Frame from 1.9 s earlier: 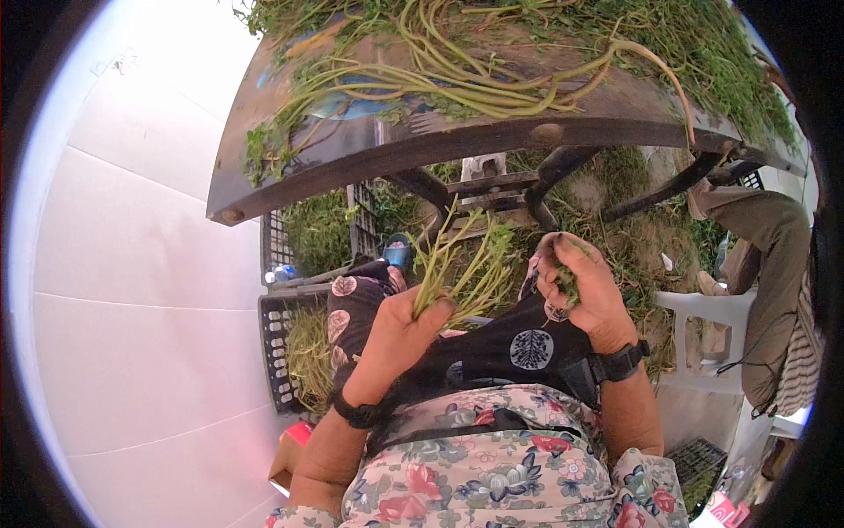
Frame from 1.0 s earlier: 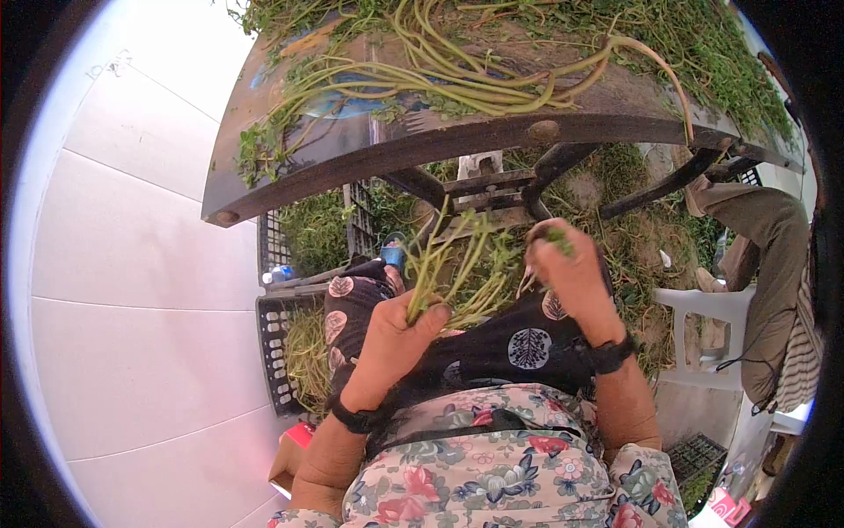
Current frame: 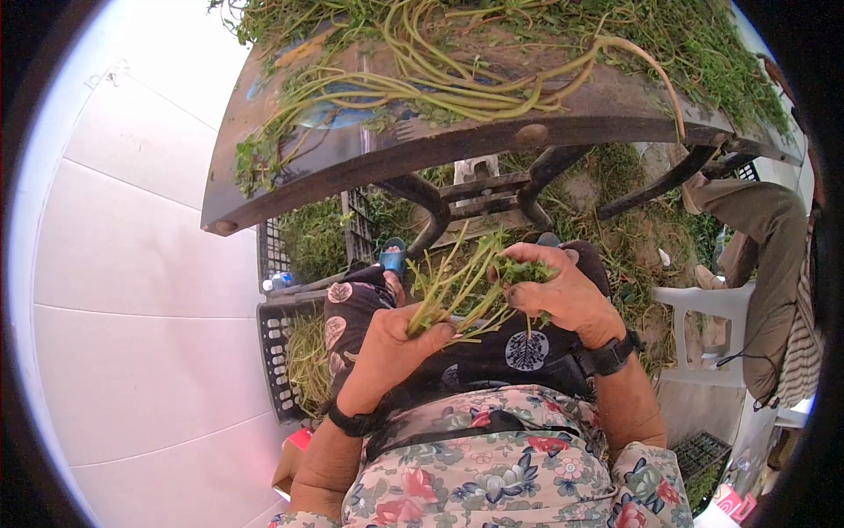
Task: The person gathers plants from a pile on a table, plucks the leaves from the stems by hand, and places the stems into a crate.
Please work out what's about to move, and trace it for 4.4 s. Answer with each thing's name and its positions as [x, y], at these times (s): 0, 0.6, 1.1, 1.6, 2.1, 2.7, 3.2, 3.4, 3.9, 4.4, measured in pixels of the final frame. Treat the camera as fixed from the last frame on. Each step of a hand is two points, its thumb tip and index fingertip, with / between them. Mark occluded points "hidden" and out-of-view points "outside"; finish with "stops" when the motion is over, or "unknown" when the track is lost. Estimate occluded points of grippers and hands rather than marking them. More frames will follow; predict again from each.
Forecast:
bunch of stripped green stems: [455, 290] [456, 289] [439, 277] [389, 269] [385, 274] [381, 274] [315, 279] [312, 311] [325, 322] [326, 315]
handful of plucked leaves: [527, 275] [520, 289] [591, 233] [544, 283] [517, 302] [574, 238] [561, 251] [549, 252] [536, 261] [497, 271]
left hand: [453, 328]/[448, 329] [446, 330]/[444, 321] [437, 321]/[434, 324] [411, 319]/[405, 321] [398, 314]/[403, 318] [394, 307]/[400, 305] [309, 310]/[329, 306] [292, 303]/[309, 291] [338, 317]/[335, 298] [329, 300]/[329, 306]
right hand: [505, 289]/[497, 267] [509, 293]/[507, 274] [590, 218]/[586, 210] [516, 285]/[504, 252] [509, 297]/[501, 283] [580, 205]/[570, 208] [570, 216]/[559, 222] [560, 219]/[549, 228] [526, 263]/[527, 249] [496, 243]/[491, 252]

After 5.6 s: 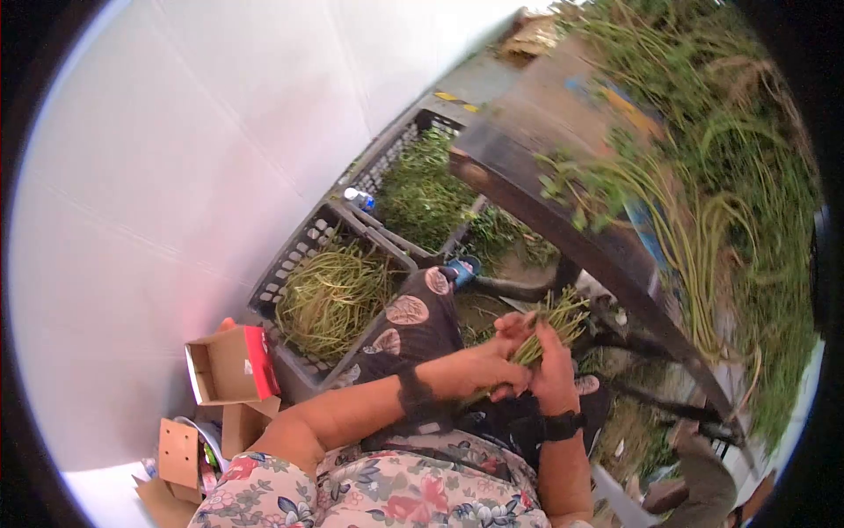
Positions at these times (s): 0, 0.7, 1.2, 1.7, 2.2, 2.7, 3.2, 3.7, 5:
bunch of stripped green stems: [543, 337] [562, 364] [565, 389] [580, 375] [577, 367] [586, 396] [574, 419] [580, 410] [571, 400]
left hand: [529, 381]/[526, 381] [550, 385]/[543, 395] [550, 411]/[550, 400] [564, 396]/[557, 403] [563, 393]/[558, 402] [569, 414]/[555, 417] [567, 427]/[545, 437] [564, 421]/[547, 429] [564, 414]/[552, 425]
right hand: [544, 319]/[521, 318] [591, 379]/[579, 380] [585, 399]/[596, 388] [651, 393]/[649, 388] [631, 395]/[626, 382] [633, 388]/[628, 384] [600, 417]/[595, 408] [629, 392]/[625, 385] [625, 389]/[625, 382]

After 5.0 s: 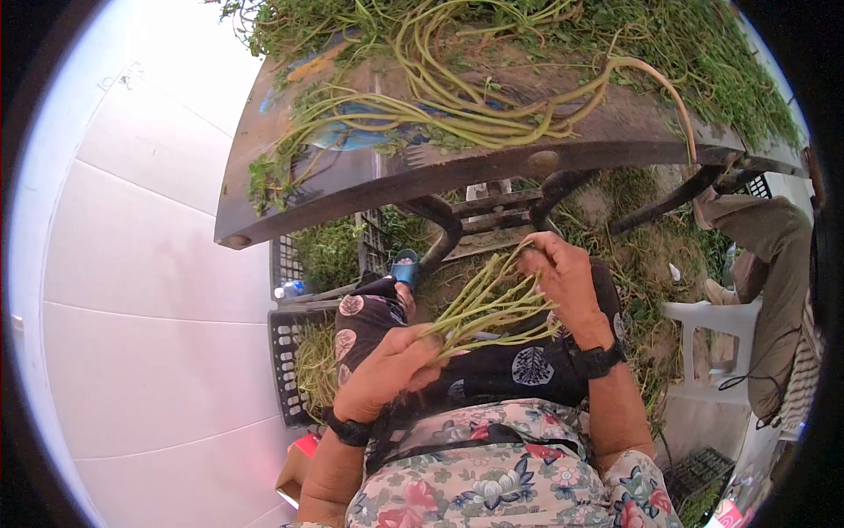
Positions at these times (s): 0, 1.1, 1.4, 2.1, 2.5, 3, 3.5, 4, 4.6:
bunch of stripped green stems: [477, 310] [336, 311] [268, 345] [244, 382] [288, 362] hidden hidden hidden hidden
long plant with pale root: [494, 127] [494, 127] [494, 127] [494, 127] [494, 127] [494, 127] [494, 127] [493, 115] [517, 29]
left hand: [439, 338]/[450, 354] [328, 311]/[340, 291] [251, 336]/[255, 329] [248, 376]/[245, 374] [278, 383]/[269, 379] [219, 300]/[229, 292] [303, 172]/[319, 168] [357, 125]/[366, 119] [364, 136]/[366, 126]
right hand: [529, 252]/[526, 246] [530, 264]/[519, 262] [540, 259]/[532, 255] [529, 258]/[522, 256] [519, 263]/[514, 262] [523, 239]/[518, 221] [529, 178]/[499, 116] [501, 141]/[476, 92] outside

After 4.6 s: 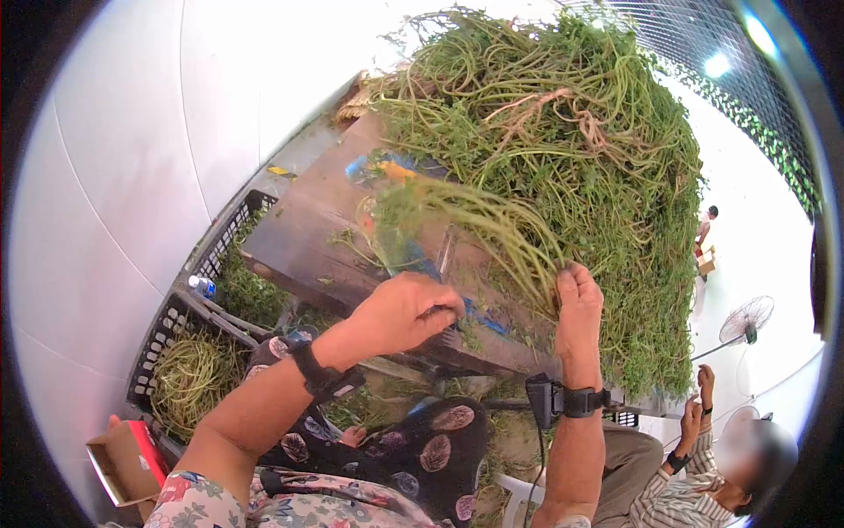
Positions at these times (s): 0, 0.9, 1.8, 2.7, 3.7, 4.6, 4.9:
long plant with pale root: [543, 280] [483, 326] [490, 329] [492, 303] [486, 294] [498, 299] [498, 293]
left hand: [449, 315]/[453, 309] [450, 311]/[453, 305] [466, 341]/[486, 323] [479, 276]/[480, 272] [475, 271]/[476, 261] [493, 307]/[498, 290] [491, 328]/[502, 308]
right hand: [563, 274]/[557, 266] [516, 339]/[526, 312] [507, 355]/[515, 338] [503, 331]/[511, 315] [499, 282]/[497, 265] [525, 276]/[518, 274] [516, 286]/[509, 286]

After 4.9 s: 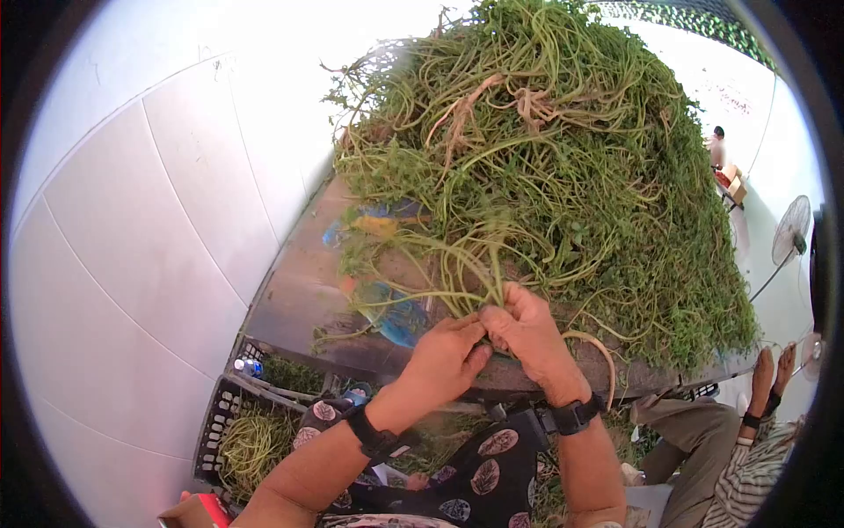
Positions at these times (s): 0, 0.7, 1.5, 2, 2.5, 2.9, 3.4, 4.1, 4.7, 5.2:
long plant with pale root: [477, 317] [500, 345] [482, 344] [482, 344] [482, 345] [498, 348] stops
bunch of leafy green stems: [480, 264] [588, 248] [516, 274] [483, 257] [474, 290] [479, 295] [451, 307] [532, 273] [418, 386] [393, 418]
left hand: [481, 354]/[488, 331] [480, 367]/[495, 342] [440, 329]/[453, 325] [463, 346]/[471, 337] [456, 315]/[464, 318] [431, 298]/[444, 309] [429, 306]/[443, 314] [466, 417]/[466, 424] [455, 463]/[449, 464] [439, 449]/[449, 434]
right hand: [488, 305]/[485, 307] [594, 287]/[592, 296] [500, 326]/[501, 320] [504, 315]/[501, 307] [499, 327]/[489, 317] [527, 346]/[521, 337] [503, 353]/[504, 334] [557, 310]/[554, 305] [449, 451]/[444, 431] [422, 469]/[425, 448]

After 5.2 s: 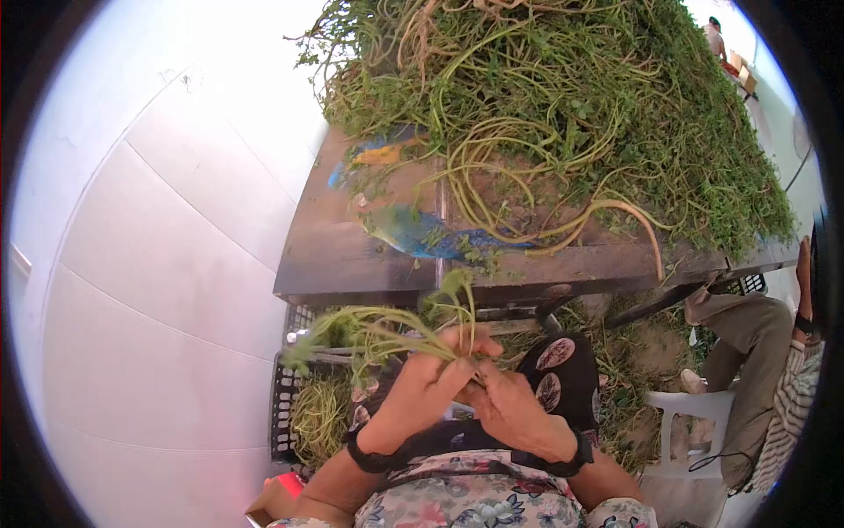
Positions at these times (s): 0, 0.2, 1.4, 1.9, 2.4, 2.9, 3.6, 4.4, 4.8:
bunch of leafy green stems: [425, 335] [430, 322] [478, 353] [463, 354] [466, 349] [472, 357] [474, 354] [495, 376] [474, 375]
left hand: [473, 358]/[484, 341] [463, 347]/[476, 349] [485, 400]/[478, 395] [470, 397]/[468, 398] [476, 388]/[473, 392] [482, 394]/[482, 403] [482, 394]/[474, 403] [487, 416]/[484, 416] [470, 405]/[460, 416]
right hand: [467, 389]/[468, 365] [456, 400]/[456, 366] [517, 405]/[512, 393] [556, 352]/[550, 346] [506, 400]/[502, 387] [513, 395]/[512, 385] [552, 367]/[544, 365] [552, 350]/[545, 351] [552, 363]/[552, 359]

